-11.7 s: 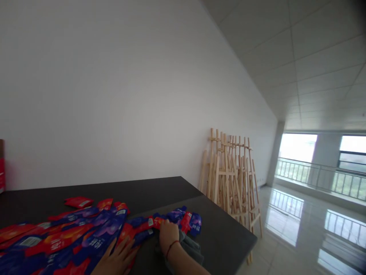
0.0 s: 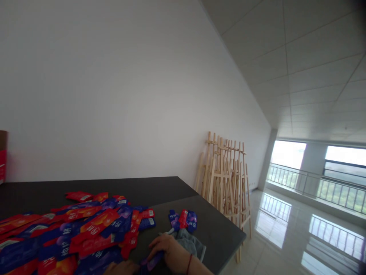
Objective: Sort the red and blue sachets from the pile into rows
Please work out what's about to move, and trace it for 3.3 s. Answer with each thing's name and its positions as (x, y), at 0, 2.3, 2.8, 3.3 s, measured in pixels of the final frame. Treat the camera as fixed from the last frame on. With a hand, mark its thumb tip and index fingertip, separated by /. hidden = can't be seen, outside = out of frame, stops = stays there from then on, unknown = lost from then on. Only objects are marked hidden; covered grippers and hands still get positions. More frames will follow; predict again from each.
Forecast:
grey cleaning cloth: (191, 244) (177, 243) (191, 244) (189, 244)
blue sachet: (151, 262) hidden hidden (153, 247)
right hand: (160, 253)/(149, 256) (156, 255)/(154, 248) (173, 244)/(169, 244) (172, 246)/(167, 244)

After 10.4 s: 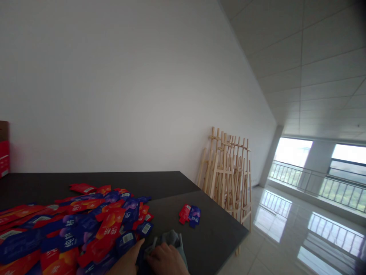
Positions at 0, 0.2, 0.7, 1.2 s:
grey cleaning cloth: (169, 246) (183, 243) (184, 236) (176, 237)
blue sachet: (144, 258) (149, 255) (148, 247) (105, 218)
left hand: (132, 273)/(145, 240) (131, 273)/(144, 243) (131, 255)/(147, 236) (88, 223)/(101, 215)
right hand: (150, 269)/(148, 261) (157, 251)/(156, 244) (162, 248)/(161, 235) (174, 211)/(177, 207)

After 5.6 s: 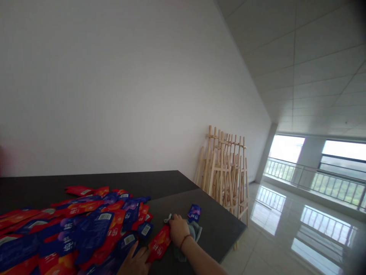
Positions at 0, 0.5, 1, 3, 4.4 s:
grey cleaning cloth: (188, 234) (184, 231) (179, 239) (194, 238) (167, 251)
red sachet: (160, 244) (156, 254) hidden (144, 232) (144, 232)
blue sachet: (194, 213) (194, 213) (194, 213) (153, 260) hidden
right hand: (172, 227)/(170, 226) (158, 256)/(156, 242) (166, 216)/(165, 209) (180, 232)/(174, 226) outside/(142, 272)

